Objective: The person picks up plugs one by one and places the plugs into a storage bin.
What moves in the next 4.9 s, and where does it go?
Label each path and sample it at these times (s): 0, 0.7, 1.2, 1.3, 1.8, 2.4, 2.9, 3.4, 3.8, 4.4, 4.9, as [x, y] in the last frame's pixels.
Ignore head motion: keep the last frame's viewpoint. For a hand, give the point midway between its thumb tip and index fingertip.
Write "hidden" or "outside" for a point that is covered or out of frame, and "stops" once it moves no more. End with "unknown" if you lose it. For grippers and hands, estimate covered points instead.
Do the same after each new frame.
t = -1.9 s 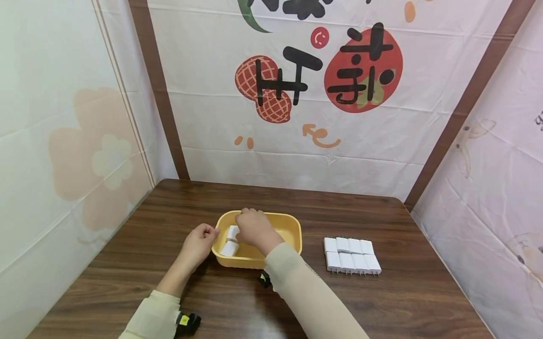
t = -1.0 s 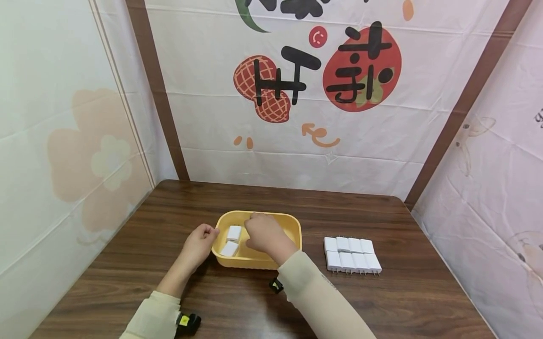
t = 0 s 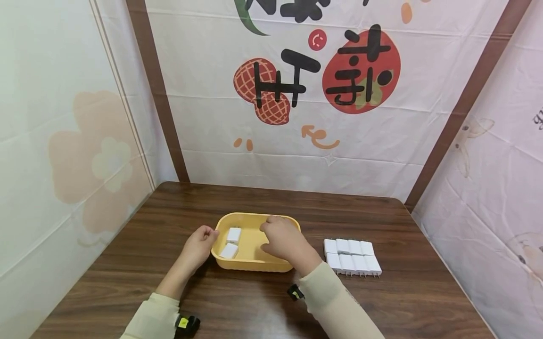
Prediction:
right hand: [251, 239] [258, 237] [269, 232] [271, 231] [287, 230] [300, 231] [307, 236] [311, 241] [312, 242] stops

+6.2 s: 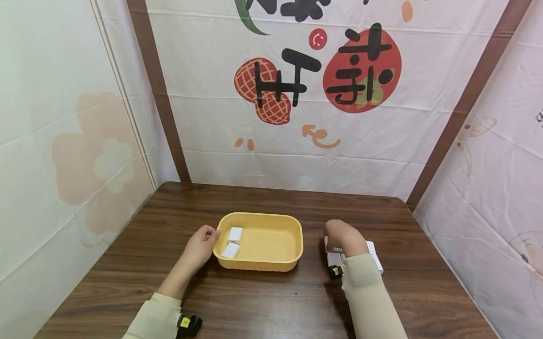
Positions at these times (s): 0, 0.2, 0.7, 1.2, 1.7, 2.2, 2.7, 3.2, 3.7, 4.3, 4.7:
white charger plug: [328, 244] [328, 244] [328, 243] [327, 243] [327, 239] [325, 235] [320, 228] [313, 226] [306, 224] [299, 224] [292, 229]
right hand: [315, 243] [314, 243] [313, 243] [315, 241] [314, 238] [313, 233] [307, 228] [299, 226] [290, 225] [285, 225] [279, 230]

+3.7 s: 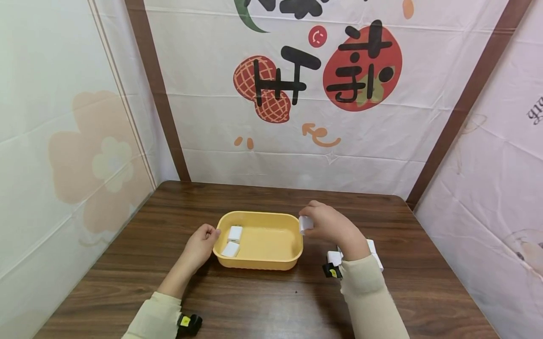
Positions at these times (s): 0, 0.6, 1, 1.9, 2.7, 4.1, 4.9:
white charger plug: [305, 223] [299, 223] [292, 228] [286, 233] [276, 232] [246, 235] [242, 236]
right hand: [290, 225] [284, 225] [278, 229] [274, 234] [265, 234] [236, 237] [232, 239]

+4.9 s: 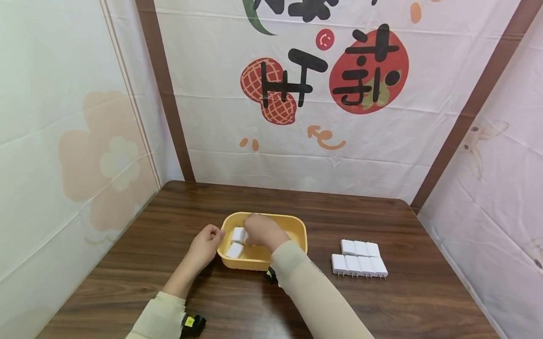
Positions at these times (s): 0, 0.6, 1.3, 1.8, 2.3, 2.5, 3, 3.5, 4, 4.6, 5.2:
right hand: [237, 239] [235, 238] [235, 237] [240, 231] [243, 230] [243, 232] [248, 235] [255, 241] [259, 247] [277, 250] [294, 255]

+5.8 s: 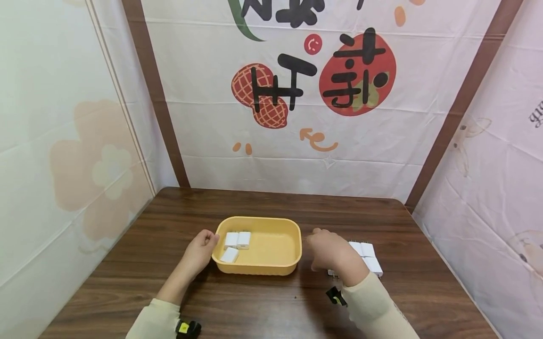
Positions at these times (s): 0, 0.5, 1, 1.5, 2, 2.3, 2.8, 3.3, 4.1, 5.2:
white charger plug: [331, 272] [331, 272] [331, 272] [331, 272] [329, 269] [327, 269] [325, 265] [319, 257] [312, 246] [286, 242]
right hand: [300, 260] [311, 265] [315, 265] [316, 262] [317, 262] [321, 262] [319, 262] [314, 261] [304, 249] [277, 247]

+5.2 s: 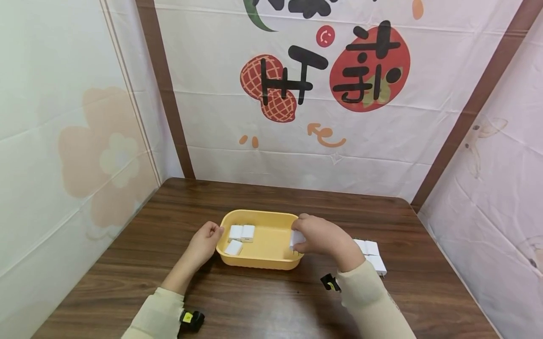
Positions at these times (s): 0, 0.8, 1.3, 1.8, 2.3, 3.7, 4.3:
white charger plug: [297, 239] [279, 240] [270, 242] [261, 242] [255, 245] [245, 248] [243, 248]
right hand: [282, 242] [266, 241] [258, 244] [250, 244] [244, 247] [236, 249] [233, 249]

